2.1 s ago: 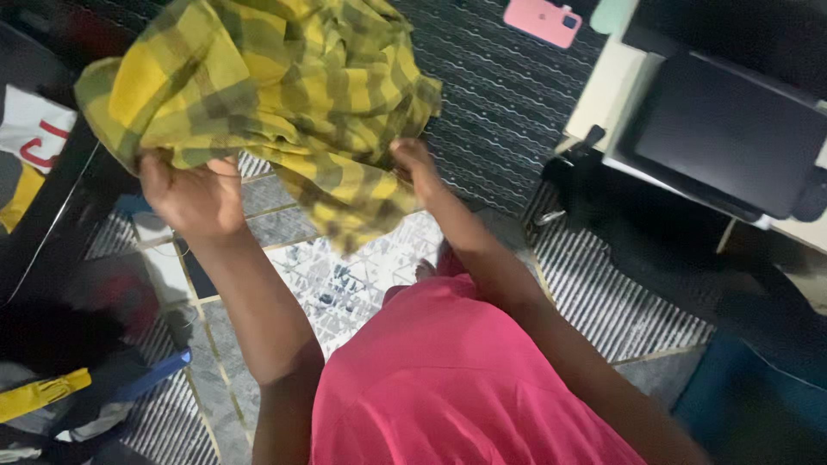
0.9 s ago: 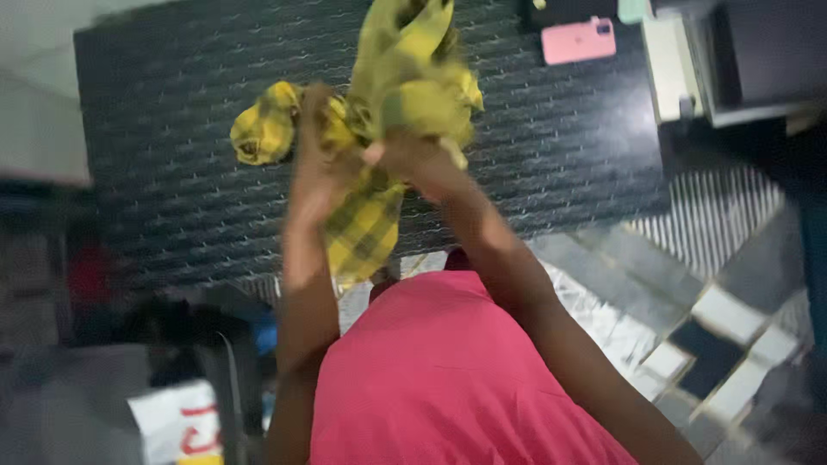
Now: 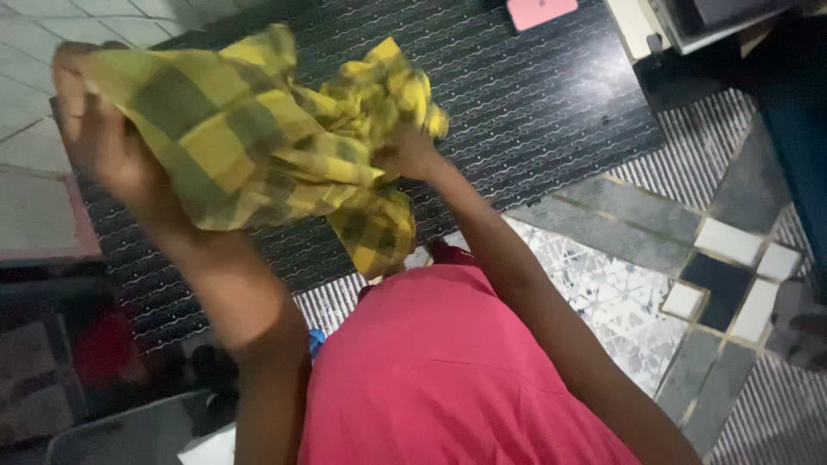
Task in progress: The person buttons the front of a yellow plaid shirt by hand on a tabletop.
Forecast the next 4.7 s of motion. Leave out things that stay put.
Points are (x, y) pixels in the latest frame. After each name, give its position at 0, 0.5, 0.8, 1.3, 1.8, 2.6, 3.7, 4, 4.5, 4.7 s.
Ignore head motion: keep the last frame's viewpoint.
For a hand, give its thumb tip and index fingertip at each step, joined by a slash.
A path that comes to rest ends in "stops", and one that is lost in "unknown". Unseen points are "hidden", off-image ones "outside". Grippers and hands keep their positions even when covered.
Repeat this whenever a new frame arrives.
yellow plaid shirt: (284, 142) (292, 155) (319, 126) (359, 141) (397, 142) (381, 149) (373, 153) (393, 118) (393, 166) (391, 169)
left hand: (105, 82)/(146, 74) (95, 89)/(138, 93) (108, 77)/(119, 94) (199, 17)/outside (358, 178)/(330, 165) (297, 121)/(294, 125) (208, 92)/(204, 86) (269, 85)/(262, 84) (382, 163)/(385, 148) (389, 165)/(391, 150)
right hand: (378, 165)/(380, 148) (346, 115)/(329, 90) (449, 16)/outside (476, 123)/(497, 128) (478, 118)/(491, 99) (506, 81)/(504, 77) (499, 73)/(497, 70) (529, 42)/(526, 41) (410, 156)/(432, 135) (397, 152)/(410, 145)

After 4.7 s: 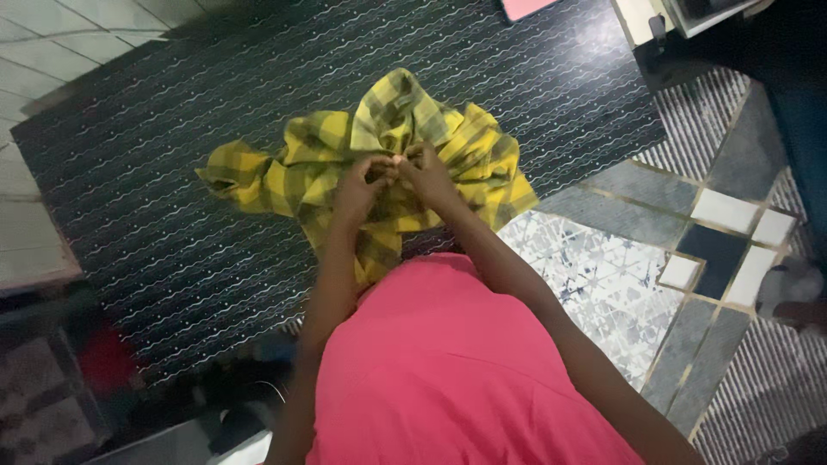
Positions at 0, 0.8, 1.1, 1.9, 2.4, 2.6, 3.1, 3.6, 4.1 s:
left hand: (390, 176)/(391, 160) (392, 169)/(384, 161) (388, 175)/(382, 168) (393, 160)/(388, 158) (396, 161)/(386, 156) (397, 161)/(387, 155) (400, 163)/(387, 156) (399, 164)/(392, 157) (398, 172)/(393, 169)
right hand: (397, 159)/(411, 150) (418, 135)/(421, 139) (410, 143)/(415, 144) (406, 164)/(418, 144) (400, 156)/(398, 158) (400, 156)/(400, 155) (400, 162)/(403, 158) (405, 162)/(406, 157) (403, 169)/(404, 161)

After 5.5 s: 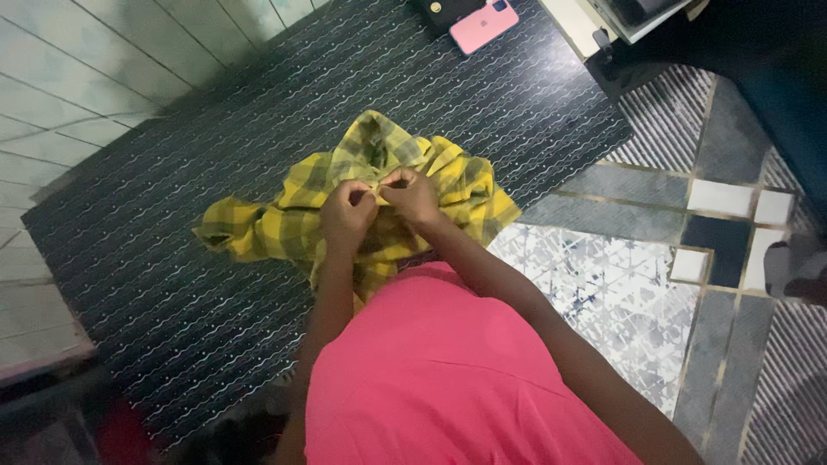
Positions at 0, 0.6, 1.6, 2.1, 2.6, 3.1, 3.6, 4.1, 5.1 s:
yellow plaid shirt: (380, 208) (379, 209) (371, 211) (362, 210) (364, 205) (372, 208) stops
left hand: (370, 194)/(365, 188) (370, 200)/(361, 192) (305, 194)/(292, 190) (270, 178)/(269, 168) (276, 180)/(268, 171) (312, 189)/(314, 187) (314, 201)/(314, 200) (345, 195)/(347, 191) (365, 204)/(362, 194)
right hand: (381, 189)/(384, 185) (373, 192)/(380, 181) (385, 191)/(389, 177) (412, 137)/(406, 122) (424, 119)/(433, 101) (427, 133)/(430, 122) (434, 138)/(438, 123) (374, 194)/(375, 185) (374, 204)/(380, 202)

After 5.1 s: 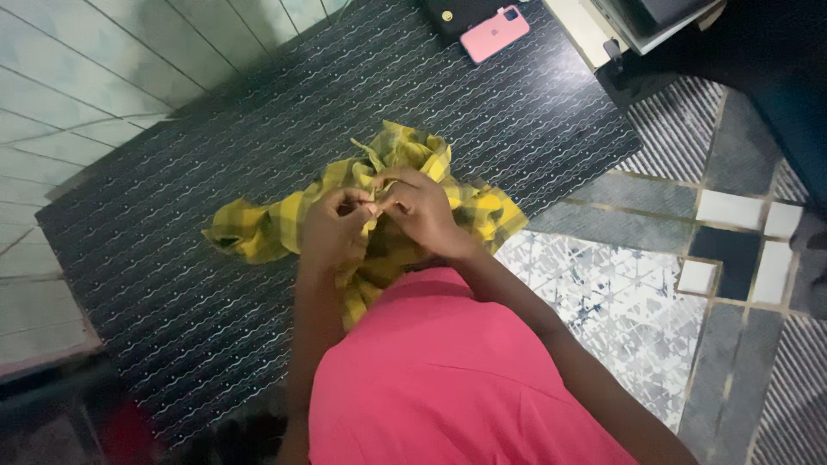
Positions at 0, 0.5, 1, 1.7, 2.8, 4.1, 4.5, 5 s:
left hand: (373, 208)/(370, 199) (377, 209)/(372, 202) (372, 200)/(362, 197) (371, 206)/(367, 197) (321, 201)/(312, 199) (371, 210)/(366, 207) (374, 216)/(372, 208) (381, 217)/(366, 206)
right hand: (381, 208)/(387, 206) (383, 209)/(385, 203) (380, 204)/(383, 194) (381, 201)/(378, 185) (418, 179)/(414, 164) (393, 219)/(383, 210) (389, 220)/(386, 220) (378, 214)/(385, 196)

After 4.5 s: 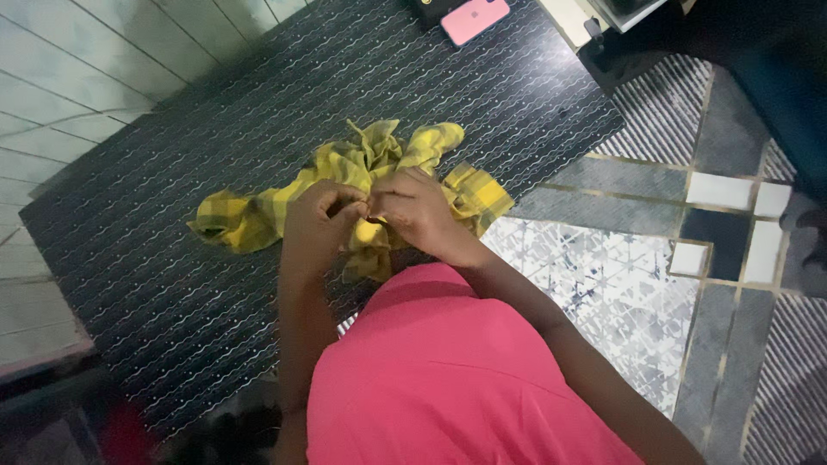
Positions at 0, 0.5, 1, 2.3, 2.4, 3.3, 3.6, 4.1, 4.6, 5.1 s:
left hand: (363, 208)/(361, 200) (370, 208)/(354, 198) (358, 196)/(347, 191) (323, 197)/(318, 184) (319, 197)/(312, 182) (283, 209)/(274, 199) (275, 210)/(275, 204) (286, 208)/(285, 208) (339, 215)/(340, 211) (344, 215)/(347, 206)
right hand: (378, 211)/(375, 211) (367, 205)/(373, 187) (367, 200)/(365, 185) (375, 187)/(377, 175) (375, 184)/(379, 171) (401, 191)/(397, 170) (412, 174)/(411, 160) (430, 157)/(417, 137) (366, 216)/(361, 207) (362, 225)/(357, 211)

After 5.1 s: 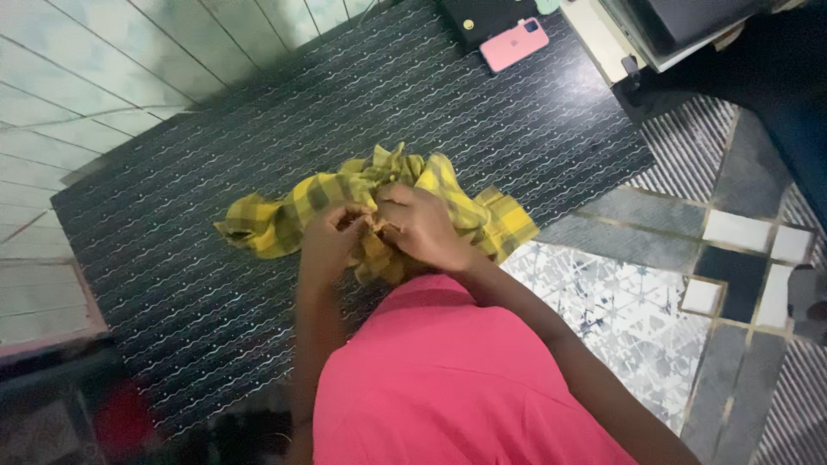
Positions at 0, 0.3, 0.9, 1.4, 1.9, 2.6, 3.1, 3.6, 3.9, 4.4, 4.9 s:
left hand: (366, 218)/(369, 210) (376, 225)/(365, 215) (367, 219)/(356, 212) (367, 217)/(360, 206) (339, 211)/(335, 198) (375, 215)/(365, 194) (353, 219)/(341, 193) (327, 220)/(325, 195) (293, 217)/(289, 198) (295, 216)/(291, 209) (338, 223)/(336, 219)
right hand: (383, 229)/(381, 215) (379, 226)/(378, 211) (380, 221)/(382, 206) (381, 218)/(374, 202) (409, 196)/(397, 176) (397, 195)/(399, 178) (396, 190)/(404, 175) (409, 183)/(408, 169) (433, 167)/(419, 151) (435, 162)/(428, 145) (386, 221)/(375, 210)

